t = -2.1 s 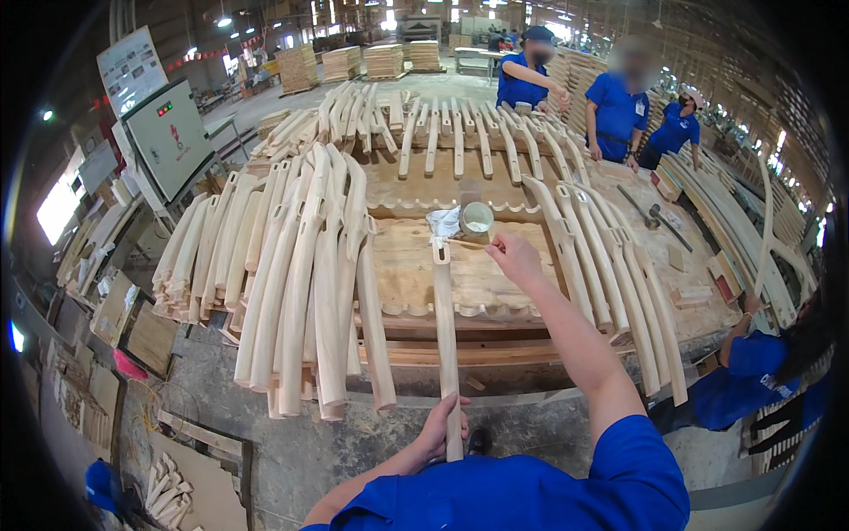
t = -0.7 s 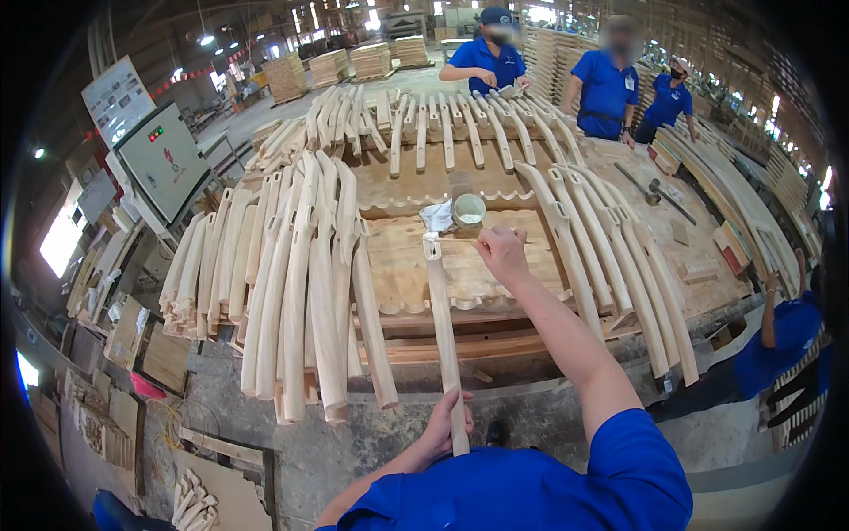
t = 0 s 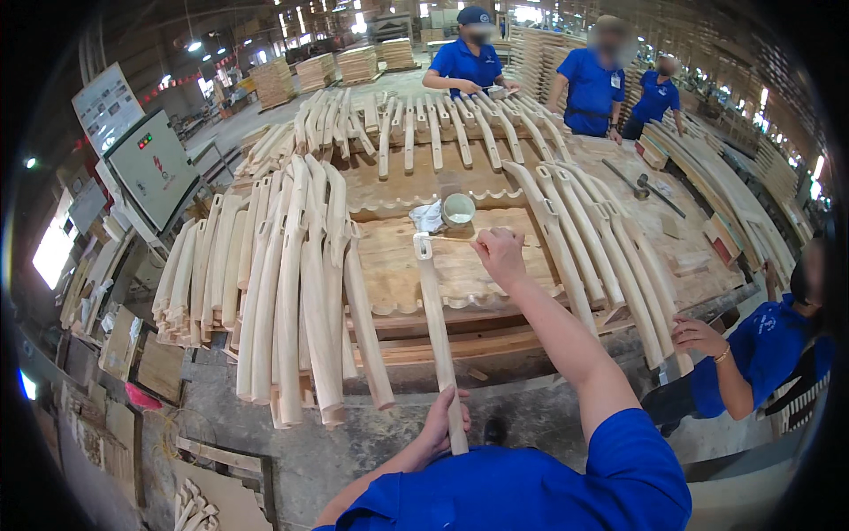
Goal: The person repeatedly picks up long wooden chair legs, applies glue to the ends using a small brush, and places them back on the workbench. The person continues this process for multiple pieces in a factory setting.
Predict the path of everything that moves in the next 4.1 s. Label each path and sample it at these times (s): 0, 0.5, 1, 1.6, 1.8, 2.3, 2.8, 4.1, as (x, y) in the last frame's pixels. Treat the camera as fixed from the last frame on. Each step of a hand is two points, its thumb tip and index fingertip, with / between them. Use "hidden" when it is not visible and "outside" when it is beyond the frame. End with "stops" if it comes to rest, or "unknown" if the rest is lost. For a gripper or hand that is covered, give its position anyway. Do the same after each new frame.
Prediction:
long wooden chair leg with mortise: (438, 339) (441, 339) (442, 336) (447, 340) (445, 338) (443, 338) (437, 342) (535, 229)
thin wooden glue brush: (462, 239) (454, 229) (445, 232) (435, 235) (444, 237) (465, 242) (464, 257) (699, 372)
left hand: (449, 387)/(466, 395) (452, 386)/(468, 394) (457, 385)/(466, 391) (456, 384)/(465, 393) (453, 384)/(465, 391) (447, 385)/(466, 392) (439, 386)/(458, 393) (545, 261)/(515, 239)
right hand: (475, 243)/(481, 244) (470, 227)/(471, 226) (425, 233)/(425, 231) (448, 228)/(451, 228) (440, 220)/(440, 217) (482, 241)/(487, 238) (480, 260)/(485, 257) (692, 392)/(687, 396)

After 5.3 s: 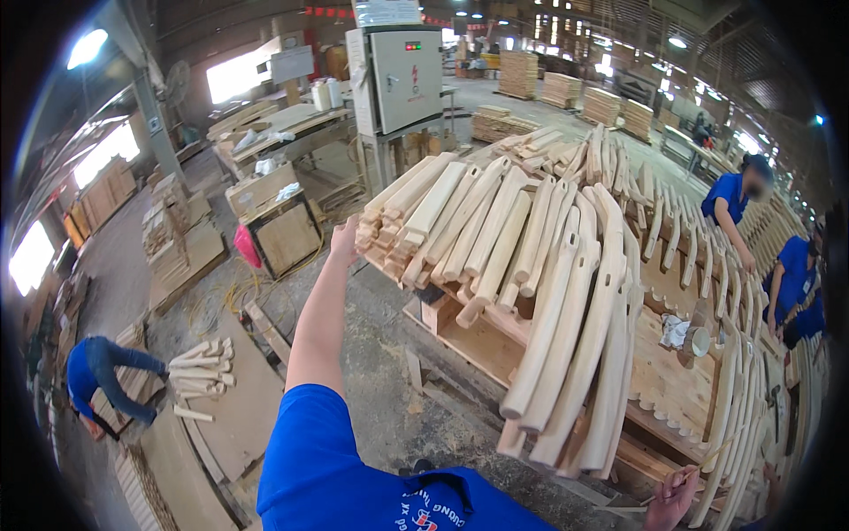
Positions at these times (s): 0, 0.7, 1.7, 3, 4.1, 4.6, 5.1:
thin wooden glue brush: (659, 494) (643, 468) (670, 423) (744, 438) (702, 330) (692, 355) (690, 358)
bundle of curved wooden slats with tenons: (395, 194) (378, 196) (331, 241) (724, 334) (708, 334) (700, 341) (640, 403)
left hand: (354, 213)/(346, 225) (367, 208)/(366, 230) (320, 247)/(337, 252) (726, 351)/(719, 290) (712, 380)/(692, 334) (712, 372)/(682, 328) (639, 391)/(643, 359)
right hand: (697, 472)/(687, 471) (678, 450)/(670, 441) (667, 434)/(659, 431) (740, 456)/(735, 459) (708, 345)/(705, 343) (699, 363)/(695, 363) (698, 367)/(695, 365)

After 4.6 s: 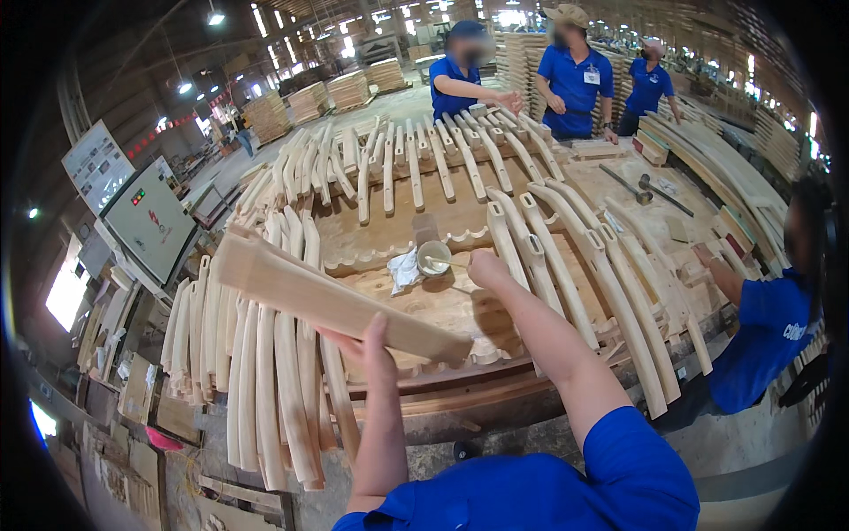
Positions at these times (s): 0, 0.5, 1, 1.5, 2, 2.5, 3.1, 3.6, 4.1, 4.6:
thin wooden glue brush: (459, 265) (453, 273) (447, 263) (454, 268) (446, 274) (448, 265) (477, 480) (484, 492) (513, 489) (535, 491)
bundle of curved wooden slats with tenons: (338, 303) (278, 415) (373, 502) (409, 499) (404, 506) (401, 525) outside outside outside outside
left hand: (377, 319)/(318, 306) (224, 422)/(253, 382) (355, 525)/(369, 503) (395, 517)/(408, 506) (390, 519)/(406, 514) outside/(380, 530) outside outside outside outside
right hand: (474, 265)/(474, 267) (470, 272)/(469, 271) (460, 261)/(460, 260) (462, 276)/(463, 274) (451, 278)/(456, 278) (453, 270)/(456, 268) (494, 470)/(507, 463) (498, 485)/(513, 478) (530, 479)/(545, 470) (548, 478)/(560, 470)

